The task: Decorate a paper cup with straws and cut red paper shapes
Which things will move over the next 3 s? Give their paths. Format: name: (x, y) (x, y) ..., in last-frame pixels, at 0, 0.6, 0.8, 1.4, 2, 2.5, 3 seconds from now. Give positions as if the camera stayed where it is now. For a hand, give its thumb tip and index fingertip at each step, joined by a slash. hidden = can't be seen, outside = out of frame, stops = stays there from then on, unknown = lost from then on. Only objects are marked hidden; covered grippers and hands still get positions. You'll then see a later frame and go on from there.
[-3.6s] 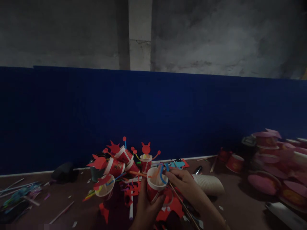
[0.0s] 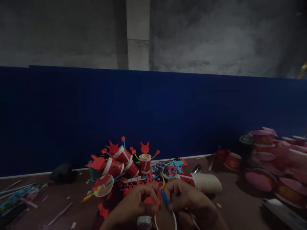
red paper cup with white rim: (166, 222) (164, 216) (164, 218) (159, 203) (154, 186) (154, 188) (158, 178)
blue bendy straw: (165, 197) (163, 189) (162, 190) (163, 178) (162, 173) (163, 175) (169, 170)
orange bendy straw: (159, 198) (157, 190) (156, 191) (153, 178) (144, 175) (139, 180) (144, 170)
left hand: (160, 213)/(158, 209) (156, 200)/(157, 199) (158, 205)/(159, 202) (152, 180)/(154, 182) (144, 170)/(144, 167) (148, 177)/(148, 163) (147, 174)/(145, 171)
right hand: (169, 213)/(167, 207) (167, 199)/(167, 199) (165, 203)/(166, 197) (163, 178)/(165, 186) (156, 189)/(156, 163) (154, 193)/(155, 163) (162, 181)/(161, 158)

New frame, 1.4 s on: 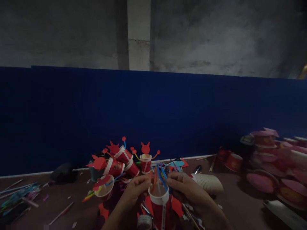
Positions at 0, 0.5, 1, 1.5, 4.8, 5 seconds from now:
red paper cup with white rim: (160, 203) (155, 186) (155, 188) (159, 178) (158, 196) (156, 183)
blue bendy straw: (164, 179) (163, 174) (164, 175) (170, 171) (170, 181) (170, 176)
orange bendy straw: (153, 178) (145, 175) (140, 181) (145, 170) (139, 190) (142, 175)
left hand: (152, 181)/(155, 182) (145, 170)/(145, 167) (149, 177)/(148, 164) (148, 175)/(146, 172) (145, 206)/(149, 166) (160, 211)/(155, 165)
right hand: (163, 179)/(166, 187) (156, 189)/(157, 163) (154, 194)/(155, 164) (163, 182)/(162, 158) (161, 208)/(155, 164) (159, 192)/(157, 160)

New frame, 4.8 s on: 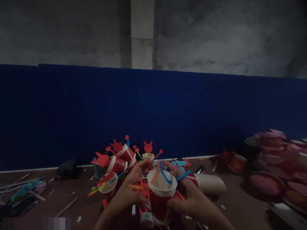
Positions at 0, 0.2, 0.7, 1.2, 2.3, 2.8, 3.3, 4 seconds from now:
red paper cup with white rim: (161, 194) (159, 181) (166, 191) (170, 194) hidden (118, 205) (117, 208) (110, 210)
blue bendy straw: (175, 180) (174, 175) (177, 191) (178, 192) hidden (126, 191) (125, 193) (117, 197)
orange bendy straw: (143, 188) (146, 173) (154, 179) (157, 182) hidden (104, 213) (102, 221) outside
small round clear jar: (147, 220) (147, 220) (147, 220) (147, 220) (147, 220) (147, 220) (153, 204) (162, 201)
left hand: (150, 204)/(153, 164) (164, 209)/(158, 164) (168, 219)/(166, 183) (171, 222)/(168, 184) unknown
right hand: (165, 206)/(159, 163) (163, 190)/(161, 159) (173, 172)/(170, 172) (173, 172)/(172, 179) (167, 188)/(162, 188) (166, 200)/(161, 195) (157, 200)/(153, 197) (167, 194)/(163, 190)

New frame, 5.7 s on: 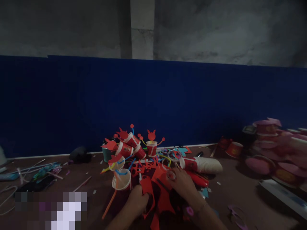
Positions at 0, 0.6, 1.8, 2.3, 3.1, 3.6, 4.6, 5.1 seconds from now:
small round clear jar: (171, 176) (159, 175) hidden (151, 191) (151, 201) (150, 199) stops
white marker with purple end: (140, 178) (140, 178) (140, 178) hidden hidden (161, 164) (166, 163) (166, 164)
red paper sheet with cut edges: (162, 192) (163, 201) (162, 200) (158, 191) stops
left hand: (146, 195)/(148, 195) (143, 202)/(140, 175) (156, 211)/(155, 210) (159, 216)/(160, 210) (148, 211)/(146, 185) (147, 206)/(145, 182) (147, 208)/(148, 185) (150, 202)/(149, 183)
right hand: (171, 177)/(172, 175) (160, 178)/(158, 170) (144, 177)/(144, 180) (147, 167)/(148, 172) (155, 165)/(153, 170) (161, 169)/(156, 160) (158, 164)/(159, 165) (157, 165)/(156, 165)

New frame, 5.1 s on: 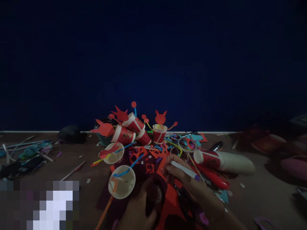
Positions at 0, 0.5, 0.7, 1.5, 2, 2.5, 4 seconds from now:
white marker with purple end: (185, 170) (183, 179) (182, 183) (176, 191) (169, 194) (167, 190) (158, 180)
left hand: (154, 203)/(154, 178) (156, 202)/(153, 178) (155, 203)/(151, 179) (157, 201)/(152, 178) (158, 202)/(148, 174) (158, 202)/(149, 173) (158, 203)/(149, 172)

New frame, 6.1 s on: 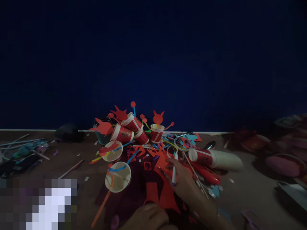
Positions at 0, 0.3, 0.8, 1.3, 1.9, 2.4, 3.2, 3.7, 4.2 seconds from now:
small round clear jar: hidden (161, 215) (168, 199) (166, 200) (167, 198) (166, 199) (166, 199) (166, 199) hidden
white marker with purple end: (175, 170) (177, 174) (179, 174) (178, 175) (189, 183) (182, 198) (169, 204) (177, 191) (175, 209)
red paper sheet with cut edges: hidden (161, 186) (160, 179) (151, 181) stops
right hand: (170, 176)/(165, 163) (182, 190)/(168, 166) (183, 190)/(170, 166) (184, 191)/(169, 167) (182, 189)/(177, 181) (172, 191)/(176, 201) (167, 199)/(162, 198) (172, 191)/(173, 194) (168, 203)/(164, 205)

